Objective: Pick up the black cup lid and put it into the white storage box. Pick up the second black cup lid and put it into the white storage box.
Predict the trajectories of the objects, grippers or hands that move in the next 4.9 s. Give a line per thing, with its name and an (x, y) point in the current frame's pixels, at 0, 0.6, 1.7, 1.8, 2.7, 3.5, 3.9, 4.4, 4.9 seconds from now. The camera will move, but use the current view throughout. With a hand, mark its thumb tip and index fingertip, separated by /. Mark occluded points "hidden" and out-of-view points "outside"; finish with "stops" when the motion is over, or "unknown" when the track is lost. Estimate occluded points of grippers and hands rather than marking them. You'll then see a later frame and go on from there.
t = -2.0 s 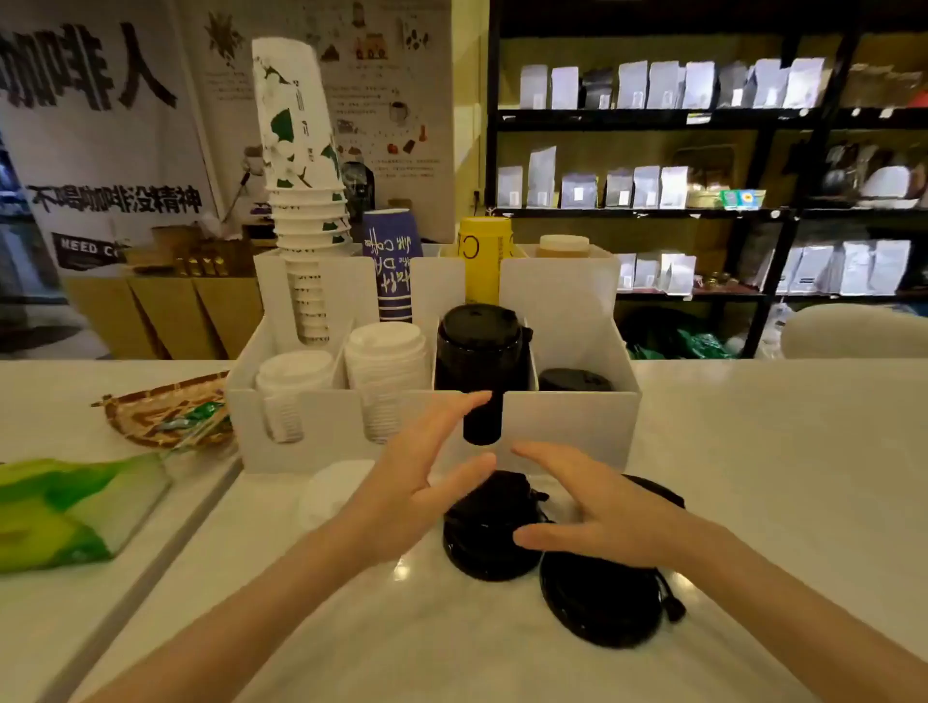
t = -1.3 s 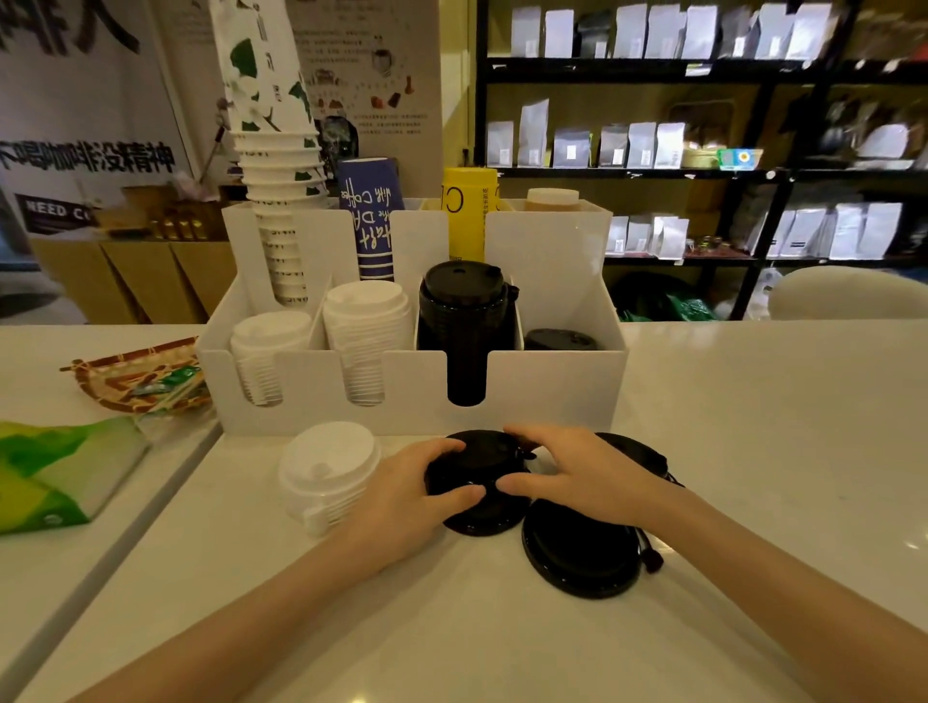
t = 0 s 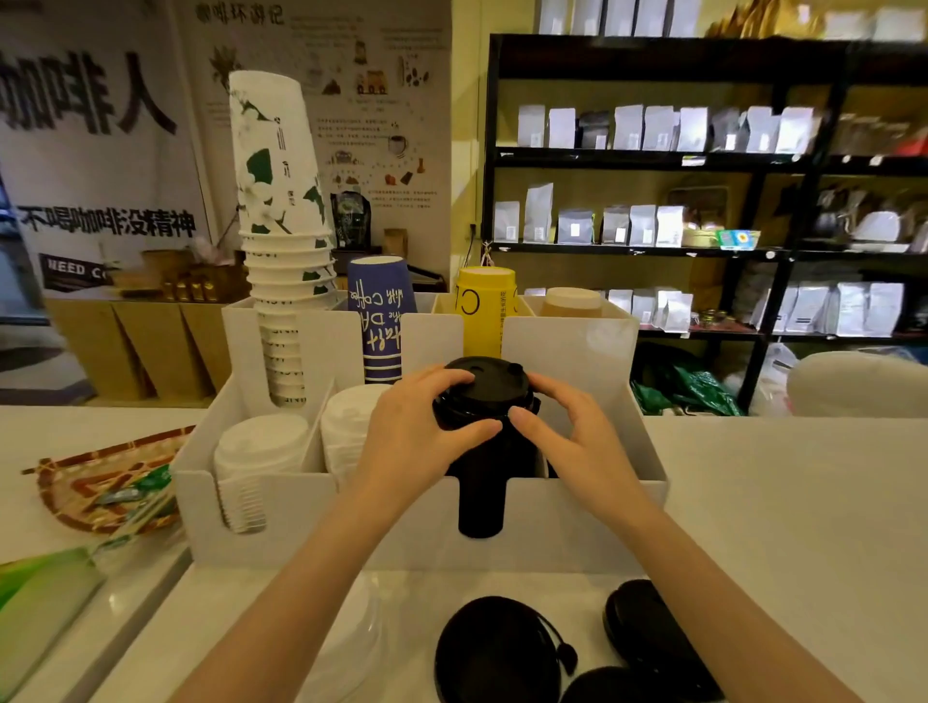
black cup lid: (497, 655) (497, 655) (501, 647) (500, 648) (514, 389) (483, 381) (482, 388) stops
black cup lid: (655, 626) (655, 626) (655, 626) (655, 626) (655, 626) (655, 626) (655, 626) (655, 626) (677, 641)
left hand: (501, 418)/(480, 365) (488, 436)/(477, 373) outside/(499, 580) outside/(507, 611) (513, 450)/(501, 359) (494, 408)/(473, 362) (486, 415)/(477, 368) (485, 410)/(480, 367) (677, 565)/(687, 497)
right hand: (513, 407)/(519, 366) (505, 424)/(519, 378) outside/(500, 604) outside/(501, 608) (530, 434)/(542, 344) (509, 403)/(517, 359) (500, 411)/(514, 370) (603, 526)/(612, 418) (679, 666)/(676, 570)

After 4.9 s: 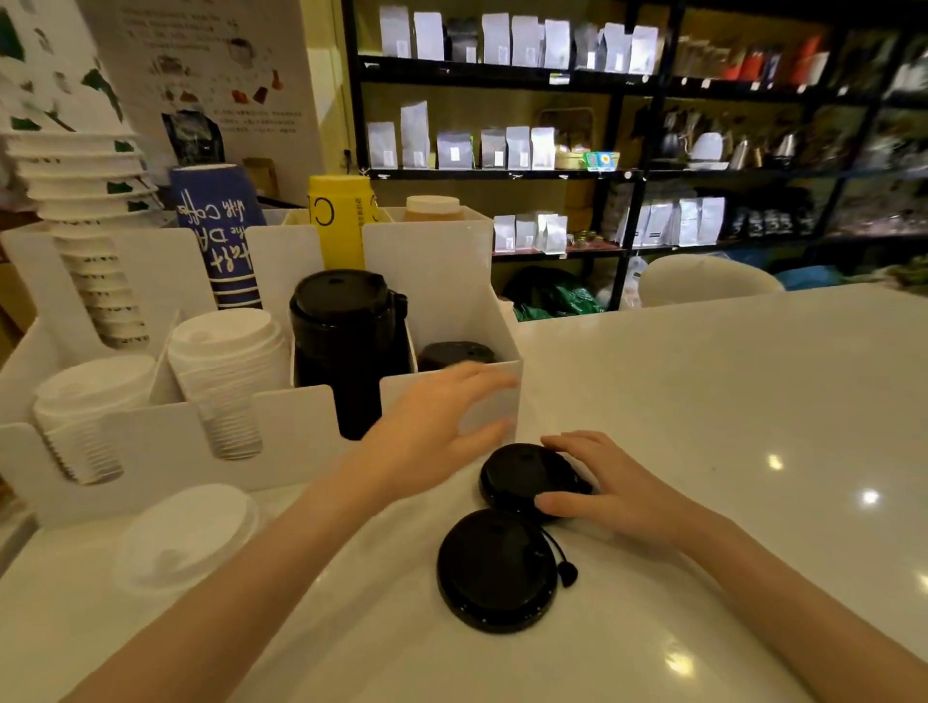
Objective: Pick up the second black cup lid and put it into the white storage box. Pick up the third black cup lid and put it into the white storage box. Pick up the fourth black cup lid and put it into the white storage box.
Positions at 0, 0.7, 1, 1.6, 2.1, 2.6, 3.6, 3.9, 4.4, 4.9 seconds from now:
black cup lid: (531, 480) (529, 470) (515, 431) (367, 273) (337, 282) (336, 287) stops
black cup lid: (497, 568) (497, 568) (497, 568) (497, 568) (497, 568) (497, 568) (497, 568) (498, 560) (501, 558) (456, 432)
left hand: (520, 416)/(528, 362) (544, 487)/(536, 435) (527, 440)/(514, 394) (372, 300)/(369, 242) (349, 298)/(323, 256) (350, 309)/(324, 263) (380, 324)/(358, 275) (501, 482)/(492, 402) (516, 634)/(524, 521) (461, 485)/(480, 392)
right hand: (531, 496)/(533, 431) (541, 496)/(534, 457) (524, 450)/(520, 406) (380, 311)/(395, 246) (368, 295)/(374, 254) (366, 302)/(370, 269) (496, 580)/(486, 450) (506, 631)/(485, 525) (510, 633)/(489, 531) (466, 491)/(451, 396)

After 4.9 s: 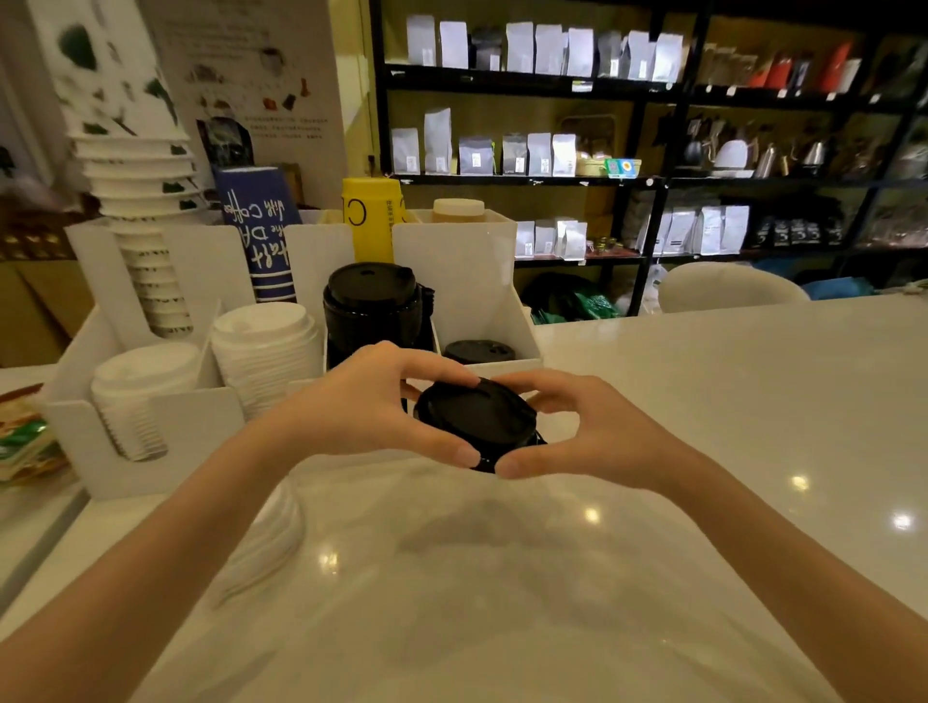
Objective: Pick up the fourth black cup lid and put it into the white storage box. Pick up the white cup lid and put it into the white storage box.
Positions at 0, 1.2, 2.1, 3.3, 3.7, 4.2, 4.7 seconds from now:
black cup lid: (477, 420) (377, 278) (375, 280) stops
stack of white cup lids: (265, 539) (265, 539) (265, 539) (213, 532) (101, 417) (88, 305) (112, 341)
left hand: (484, 464)/(502, 380) (388, 291)/(366, 243) (374, 284)/(363, 247) (237, 592)/(200, 473) (121, 479)/(107, 372) (115, 352)/(75, 287) (138, 380)/(101, 328)
right hand: (489, 470)/(475, 382) (396, 290)/(403, 243) (365, 284)/(383, 229) (231, 592)/(232, 469) (147, 446)/(156, 357) (141, 276)/(127, 267) (158, 315)/(149, 310)

